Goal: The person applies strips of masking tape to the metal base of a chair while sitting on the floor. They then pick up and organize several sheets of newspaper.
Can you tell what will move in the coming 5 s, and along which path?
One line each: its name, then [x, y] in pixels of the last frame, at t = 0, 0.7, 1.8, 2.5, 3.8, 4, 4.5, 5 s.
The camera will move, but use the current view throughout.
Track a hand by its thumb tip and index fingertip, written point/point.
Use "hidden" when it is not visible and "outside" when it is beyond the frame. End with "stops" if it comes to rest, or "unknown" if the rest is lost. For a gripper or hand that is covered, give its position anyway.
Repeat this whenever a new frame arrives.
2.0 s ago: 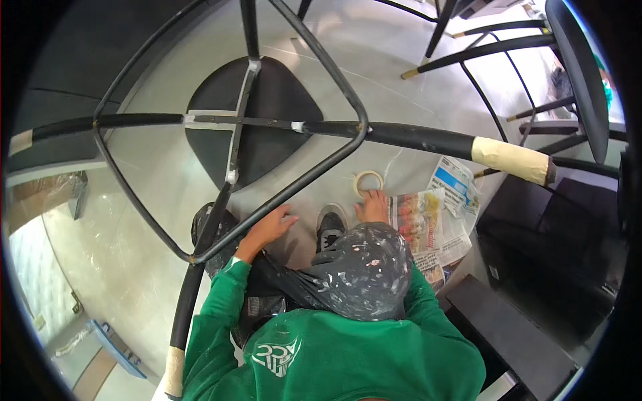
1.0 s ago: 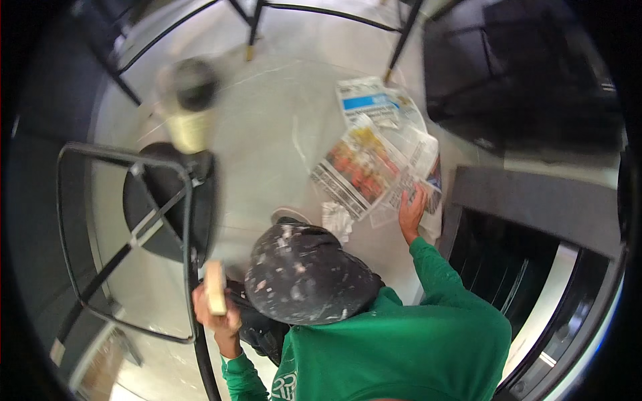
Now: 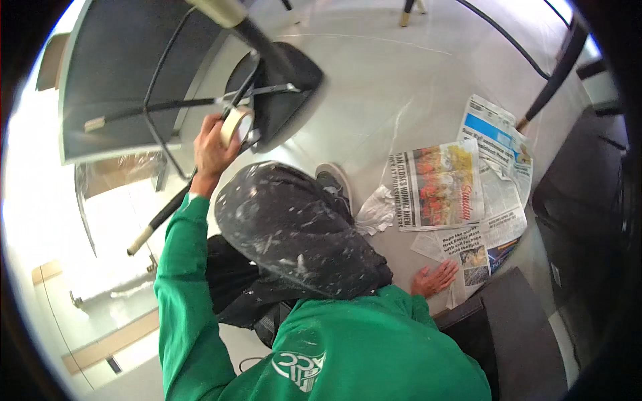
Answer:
roll of masking tape: [237, 127] [245, 124] [291, 214] [292, 224] [281, 211] [281, 212] [290, 209] [280, 210]
black bar stool with taped legs: [246, 92] [245, 97] [246, 122] stops
left hand: [236, 131]/[230, 123] [251, 133]/[238, 129] [299, 218]/[294, 206] [283, 207]/[292, 207] [276, 193]/[284, 195] [275, 192]/[283, 197] [283, 192]/[293, 196] [276, 193]/[282, 195]
right hand: [430, 265]/[449, 258] [437, 264]/[455, 257] [284, 188]/[287, 182] [275, 129]/[282, 126] [271, 121]/[273, 118] [271, 121]/[273, 118] [272, 121]/[272, 118] [277, 136]/[270, 126]

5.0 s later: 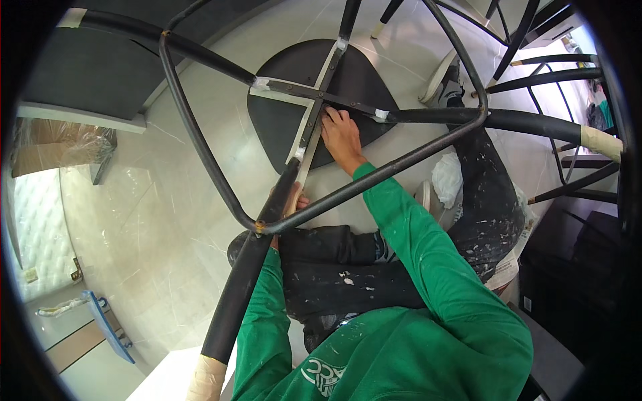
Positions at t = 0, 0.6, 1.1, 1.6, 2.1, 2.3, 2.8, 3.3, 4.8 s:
roll of masking tape: [293, 202] [291, 200] [289, 204] [285, 209] [279, 208] [282, 211] [288, 211] [284, 213] [301, 204]
left hand: [299, 182]/[298, 187] [301, 181]/[298, 190] [292, 179]/[296, 186] [286, 182]/[288, 190] [282, 183]/[284, 189] [288, 184]/[289, 192] [290, 183]/[292, 193] [286, 186]/[287, 191] [301, 175]/[297, 170]
right hand: [324, 127]/[323, 114] [319, 138]/[322, 116] [313, 142]/[319, 117] [304, 143]/[314, 121] [304, 139]/[311, 121] [308, 141]/[315, 123] [308, 169]/[303, 162] [309, 172]/[306, 154] [300, 171]/[301, 174]

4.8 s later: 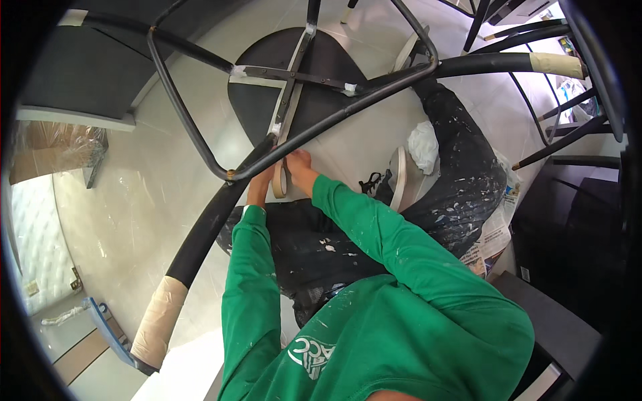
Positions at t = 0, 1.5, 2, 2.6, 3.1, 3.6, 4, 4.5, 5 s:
roll of masking tape: [280, 179] [298, 186] [351, 182] [353, 175] [359, 164] [354, 133] [358, 111] [350, 108] hidden
left hand: [276, 152]/[273, 148] [270, 161]/[263, 157] [269, 152]/[273, 151] [345, 154]/[342, 146] [341, 144]/[340, 142] [301, 106]/[300, 106] [297, 97]/[295, 100] [293, 97]/[290, 99] [293, 95]/[286, 97]
right hand: [276, 149]/[277, 152] [307, 159]/[304, 159] [353, 156]/[355, 150] [345, 165]/[344, 144] [351, 157]/[356, 127] [355, 135]/[349, 114] [363, 121]/[348, 107] [349, 114]/[341, 104] [347, 110]/[345, 107]

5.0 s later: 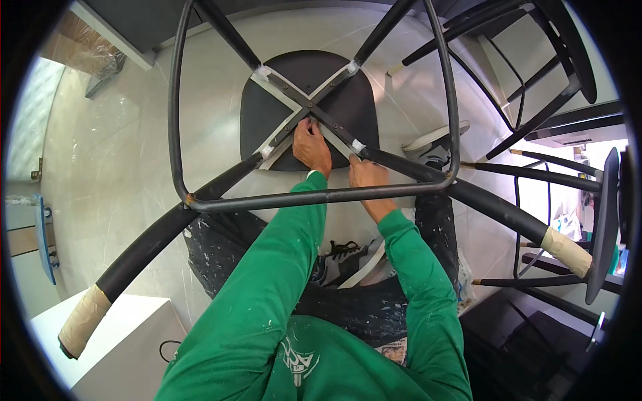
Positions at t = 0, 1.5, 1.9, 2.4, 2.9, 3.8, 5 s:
left hand: [314, 123]/[307, 120] [310, 146]/[314, 126] [316, 149]/[314, 122] [317, 148]/[315, 120] [318, 149]/[318, 123] [319, 148]/[318, 124] [338, 162]/[339, 143]
right hand: [355, 165]/[356, 161] [354, 168]/[354, 154] [353, 170]/[349, 153] [356, 172]/[354, 156] [358, 168]/[356, 157] [362, 176]/[355, 158] [357, 172]/[354, 157]

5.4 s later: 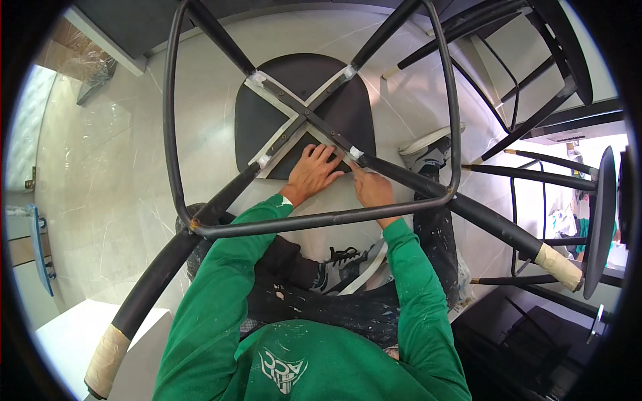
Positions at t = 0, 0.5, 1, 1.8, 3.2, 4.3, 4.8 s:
roll of masking tape: hidden [360, 188] [356, 182] hidden hidden [416, 154] [385, 65]
black bar stool with taped legs: [307, 113] [307, 113] [307, 113] [307, 113] [307, 113] [307, 113] [288, 134]
left hand: [342, 175]/[342, 154] [342, 182]/[345, 156] [341, 180]/[342, 152] [337, 178]/[331, 144] [342, 175]/[352, 162] [233, 179]/[241, 166] [171, 149]/[172, 158]
right hand: [357, 180]/[353, 164] [358, 176]/[353, 162] [359, 176]/[355, 164] [358, 178]/[354, 163] [352, 168]/[358, 166] [415, 127]/[413, 125] [397, 37]/[398, 38]

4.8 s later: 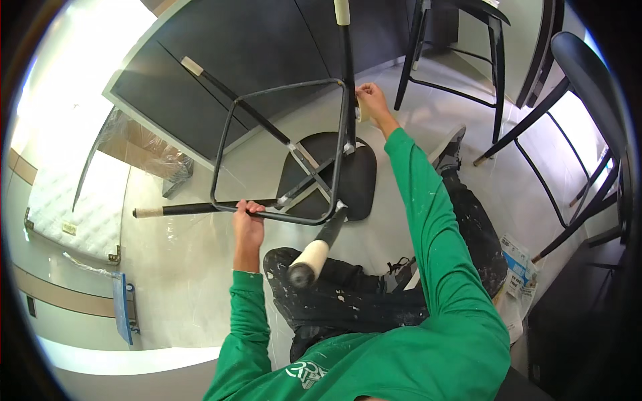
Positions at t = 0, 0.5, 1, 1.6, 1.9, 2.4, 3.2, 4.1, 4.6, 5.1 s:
roll of masking tape: [362, 109] [395, 143] [357, 250] [346, 248] [346, 244] [349, 253] [341, 262] [339, 257] [345, 257] [352, 265]
left hand: [243, 196]/[244, 201] [230, 173]/[238, 171] [342, 258]/[348, 257] [344, 249]/[355, 255] [344, 244]/[355, 250] [348, 247]/[353, 249] [336, 242]/[340, 247] [332, 238]/[337, 242] [339, 236]/[345, 240] [341, 242]/[348, 245]
right hand: [358, 88]/[360, 88] [401, 127]/[401, 126] [365, 238]/[364, 234] [354, 239]/[359, 225] [352, 236]/[354, 231] [345, 219]/[347, 218] [335, 185]/[337, 184] [335, 187]/[334, 186] [338, 185]/[338, 183] [340, 186]/[339, 183]

